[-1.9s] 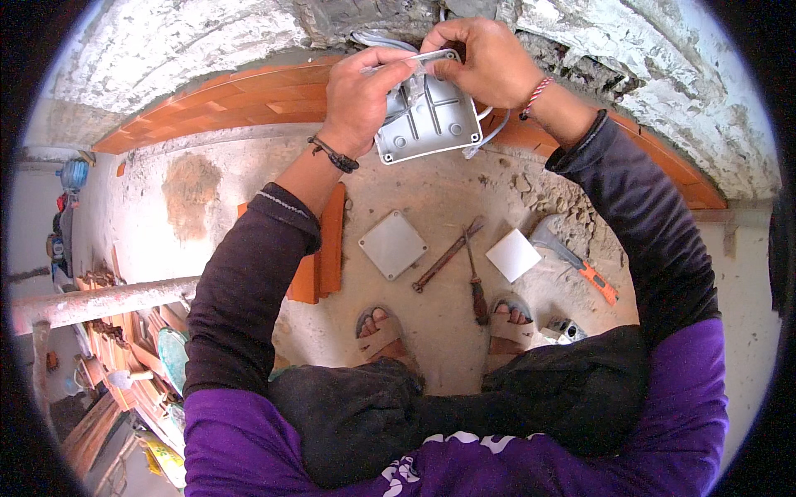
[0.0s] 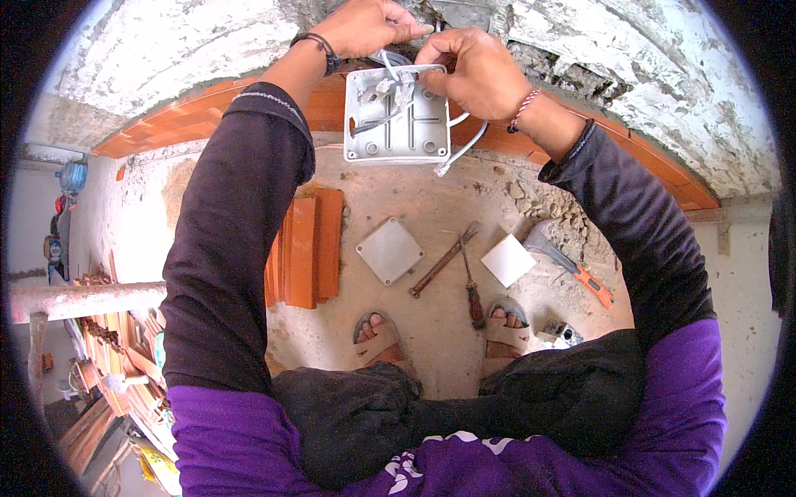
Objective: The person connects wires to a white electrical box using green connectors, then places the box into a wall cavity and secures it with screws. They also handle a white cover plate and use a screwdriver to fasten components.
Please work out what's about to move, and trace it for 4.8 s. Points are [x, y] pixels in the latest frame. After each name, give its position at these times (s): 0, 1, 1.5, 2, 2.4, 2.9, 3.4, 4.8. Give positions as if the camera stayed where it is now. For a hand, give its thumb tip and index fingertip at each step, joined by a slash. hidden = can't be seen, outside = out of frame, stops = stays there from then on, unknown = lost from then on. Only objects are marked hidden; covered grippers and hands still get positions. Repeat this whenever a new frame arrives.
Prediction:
white electrical junction box: [397, 116] [414, 118] [413, 119] [421, 107] [419, 112] stops
left hand: [421, 31]/[406, 40] [374, 74]/[390, 74] [389, 72]/[403, 76] [381, 46]/[403, 65] [392, 60]/[401, 74] [406, 73]/[400, 84] [400, 78]/[403, 83] [383, 53]/[383, 56]
right hand: [432, 77]/[429, 72] [394, 92]/[412, 72] [410, 94]/[415, 77] [416, 73]/[421, 66] [420, 82]/[423, 71] [415, 87]/[415, 74] [410, 100]/[416, 78] [438, 95]/[441, 73]

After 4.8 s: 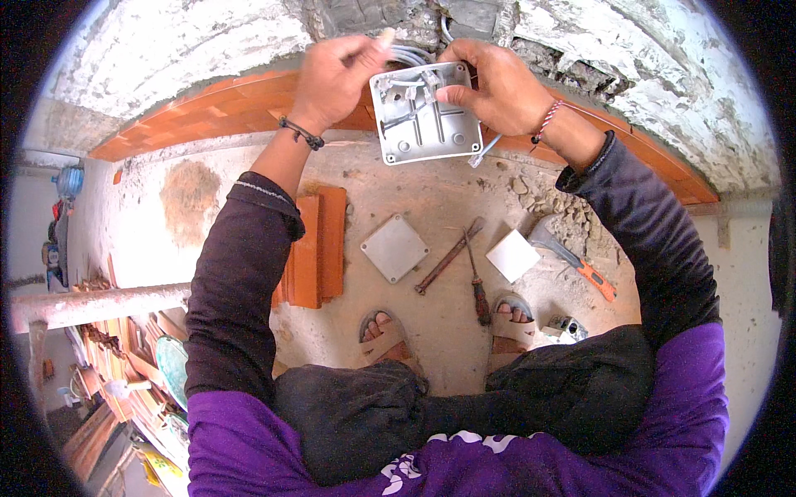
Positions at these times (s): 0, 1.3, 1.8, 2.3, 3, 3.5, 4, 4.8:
white electrical junction box: [425, 113] [437, 106] [431, 111] [430, 96] [419, 107] [410, 114] [405, 120] [414, 122]
bundle of grey cables with connectors: [409, 55] [422, 73] [419, 76] [408, 70] [403, 83] [392, 56] [383, 47] [420, 78]
left hand: [388, 48]/[387, 52] [446, 54]/[422, 53] [439, 50]/[438, 35] [416, 87]/[411, 56] [423, 108]/[399, 78] [414, 111]/[393, 81] [404, 108]/[396, 84] [420, 97]/[425, 65]
right hand: [444, 91]/[446, 69] [460, 88]/[457, 62] [450, 85]/[442, 66] [432, 38]/[437, 43] [418, 66]/[419, 58] [422, 63]/[417, 67] [412, 64]/[418, 70] [424, 29]/[419, 41]

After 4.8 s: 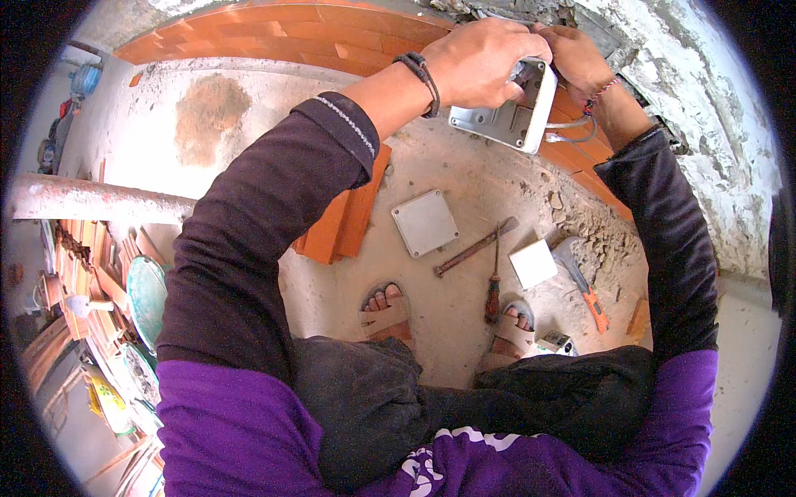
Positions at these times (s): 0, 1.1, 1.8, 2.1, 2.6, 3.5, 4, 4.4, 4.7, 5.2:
white electrical junction box: [510, 106] [511, 99] [505, 94] [506, 94] [498, 93] [495, 92] [498, 92] [492, 99] [496, 104] [488, 95]
bundle of grey cables with connectors: [520, 68] [501, 31] [499, 28] [500, 26] [499, 25] [503, 29] [502, 27] [494, 34] [500, 36] [493, 34]
left hand: [522, 86]/[544, 60] [506, 68]/[500, 46] [493, 60]/[500, 40] [490, 52]/[505, 34] [486, 48]/[501, 34] [489, 47]/[503, 36] [488, 54]/[501, 38] [489, 76]/[477, 61] [497, 83]/[478, 75] [482, 53]/[467, 41]
right hand: [535, 27]/[522, 35] [527, 34]/[526, 44] [532, 18]/[523, 33] [534, 19]/[523, 35] [535, 28]/[529, 41] [529, 30]/[520, 46] [518, 40]/[515, 50] [510, 52]/[511, 59] [508, 56]/[514, 69] [503, 59]/[501, 60]

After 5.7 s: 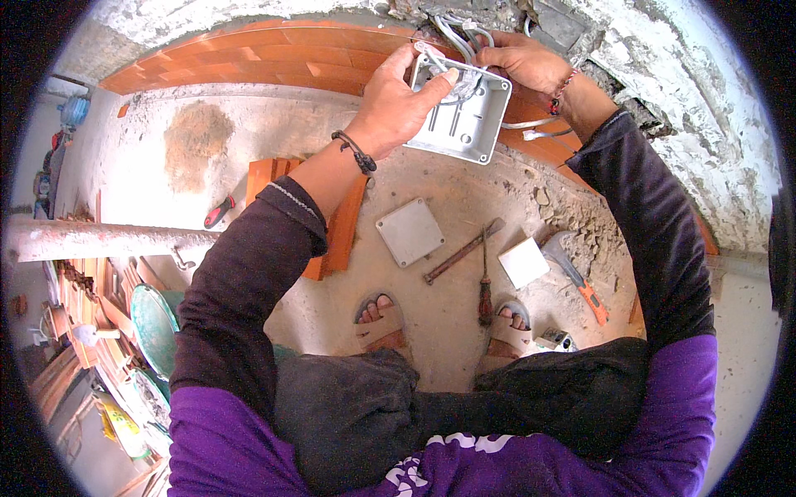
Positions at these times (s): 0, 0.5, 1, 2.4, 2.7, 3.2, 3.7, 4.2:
white electrical junction box: [456, 108] [458, 95] [466, 94] [467, 110] [468, 111] [463, 112] stops
left hand: [454, 75]/[445, 65] [440, 33]/[442, 45] [445, 27]/[446, 41] [444, 70]/[434, 50] [476, 106]/[454, 75] [463, 95]/[443, 75] [467, 63]/[443, 63] [481, 82]/[473, 60]
right hand: [471, 59]/[467, 56] [484, 45]/[485, 42] [479, 64]/[487, 59] [479, 92]/[480, 73] [487, 93]/[487, 76] [478, 88]/[478, 79] [455, 96]/[483, 76] [468, 103]/[485, 74]

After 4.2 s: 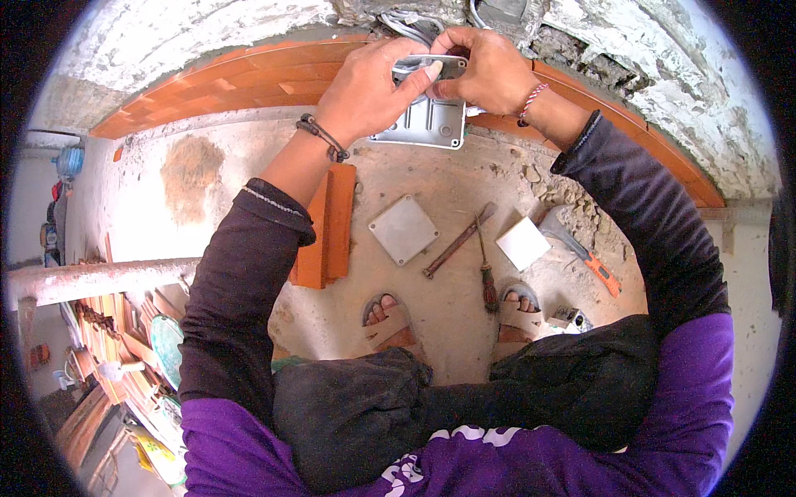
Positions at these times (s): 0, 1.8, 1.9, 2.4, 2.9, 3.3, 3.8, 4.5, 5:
white electrical junction box: [420, 103] [426, 110] [424, 110] [419, 99] [408, 102] [395, 104] [444, 108] [454, 105] [445, 96]
bundle of grey cables with connectors: [410, 30] [415, 37] [413, 37] [412, 32] [422, 32] [422, 30] [422, 30] [431, 38] [433, 30]
left hand: [434, 70]/[424, 51] [433, 92]/[424, 67] [434, 94]/[424, 68] [431, 91]/[407, 44] [401, 95]/[387, 74] [341, 51]/[372, 68] [420, 119]/[399, 77] [444, 129]/[414, 81] [410, 95]/[401, 55]
right hand: [428, 94]/[441, 62] [434, 49]/[441, 40] [434, 50]/[440, 38] [438, 48]/[432, 36] [426, 63]/[430, 66] [426, 62]/[428, 62] [466, 69]/[470, 63] [442, 102]/[455, 110] [489, 148]/[499, 134]

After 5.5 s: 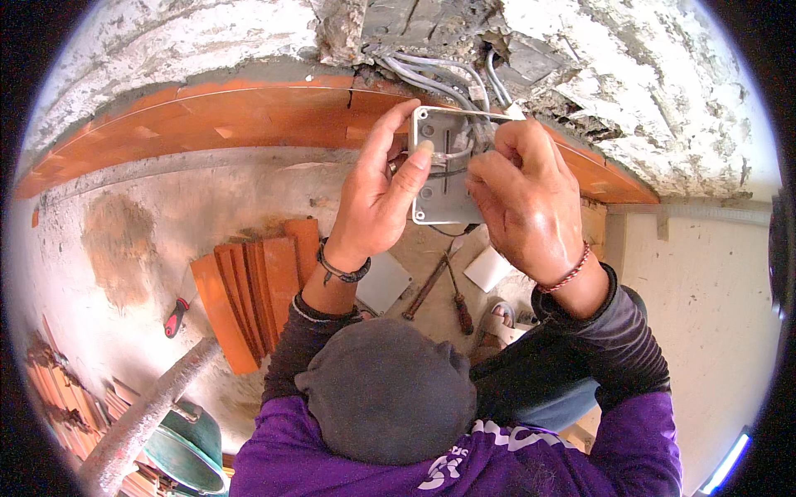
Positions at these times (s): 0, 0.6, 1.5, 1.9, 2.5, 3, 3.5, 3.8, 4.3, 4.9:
white electrical junction box: [458, 165] [461, 180] [456, 178] [453, 180] [454, 180] [444, 178] [442, 181] [435, 188] stops
bundle of grey cables with connectors: [448, 87] [443, 93] [443, 95] [441, 96] [440, 96] [434, 98] [434, 101] [430, 102] stops
left hand: [433, 157]/[414, 108] [439, 170]/[423, 127] [443, 160]/[426, 125] [442, 166]/[423, 126] [455, 161]/[428, 125] [439, 162]/[430, 137] [432, 170]/[427, 147] [426, 169]/[419, 146] [424, 164]/[418, 142] [422, 156]/[412, 134]
right hand: [479, 188]/[480, 169] [470, 190]/[475, 171] [477, 166]/[484, 152] [474, 159]/[482, 149] [466, 160]/[473, 149] [452, 161]/[461, 156] [452, 162]/[462, 144] [447, 168]/[460, 151] [437, 165]/[459, 151] [441, 157]/[458, 146]

